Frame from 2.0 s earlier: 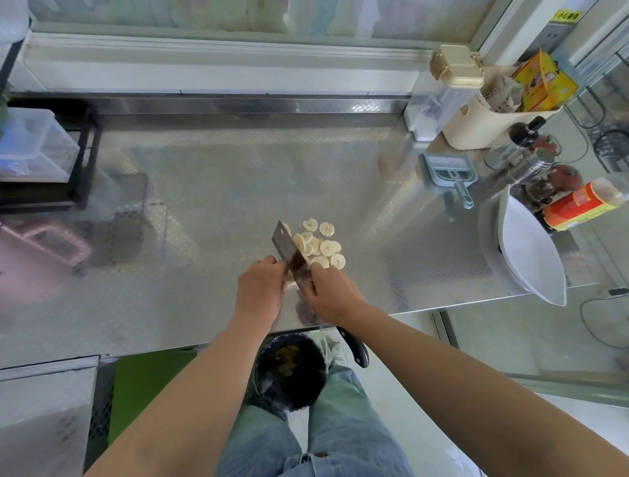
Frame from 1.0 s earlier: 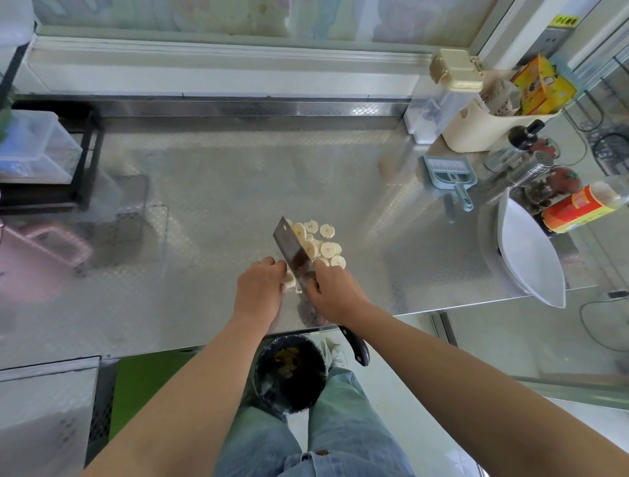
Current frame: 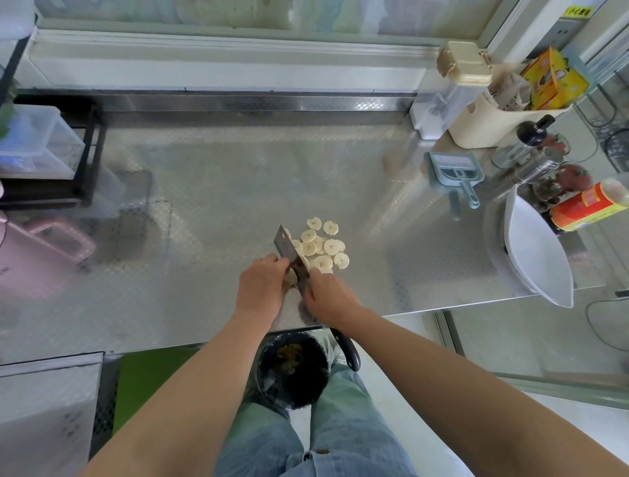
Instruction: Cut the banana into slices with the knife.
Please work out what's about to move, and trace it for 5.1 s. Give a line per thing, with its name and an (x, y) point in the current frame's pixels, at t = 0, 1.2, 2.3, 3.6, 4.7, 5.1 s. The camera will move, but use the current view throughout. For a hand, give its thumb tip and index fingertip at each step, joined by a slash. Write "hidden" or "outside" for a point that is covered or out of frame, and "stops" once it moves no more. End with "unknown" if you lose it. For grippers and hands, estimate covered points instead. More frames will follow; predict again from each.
left hand: (286, 277)/(284, 271) (284, 277)/(282, 272) (279, 277)/(278, 275) (279, 278)/(277, 274) (273, 278)/(274, 277) (274, 279)/(273, 279)

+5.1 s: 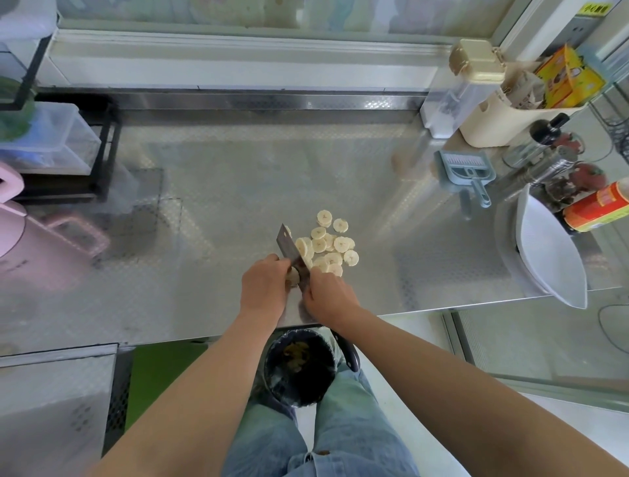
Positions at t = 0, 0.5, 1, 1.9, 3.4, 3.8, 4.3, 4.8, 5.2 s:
right hand: (306, 282)/(314, 287) (314, 273)/(321, 280) (308, 276)/(317, 282) (309, 275)/(319, 284) (310, 271)/(319, 276) (305, 274)/(314, 280) (303, 278)/(313, 283) (304, 269)/(315, 274) (299, 274)/(306, 278)

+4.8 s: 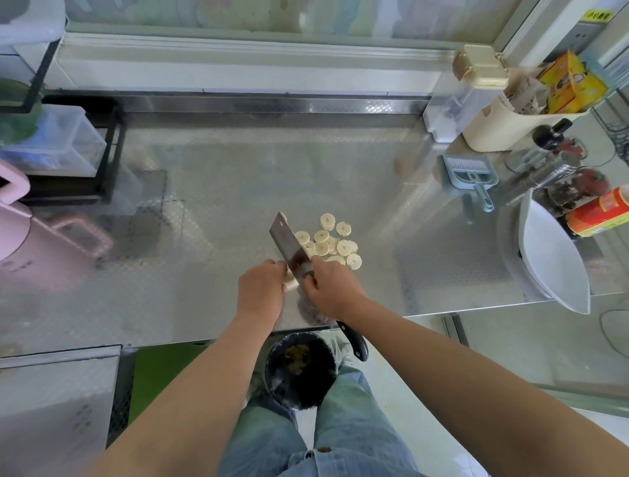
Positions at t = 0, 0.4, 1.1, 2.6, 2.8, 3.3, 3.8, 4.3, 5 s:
right hand: (308, 273)/(318, 277) (302, 277)/(310, 281) (308, 274)/(320, 280) (306, 272)/(315, 278) (305, 274)/(315, 280) (305, 282)/(309, 283) (304, 276)/(313, 282) (305, 277)/(313, 283) (308, 287)/(314, 287)

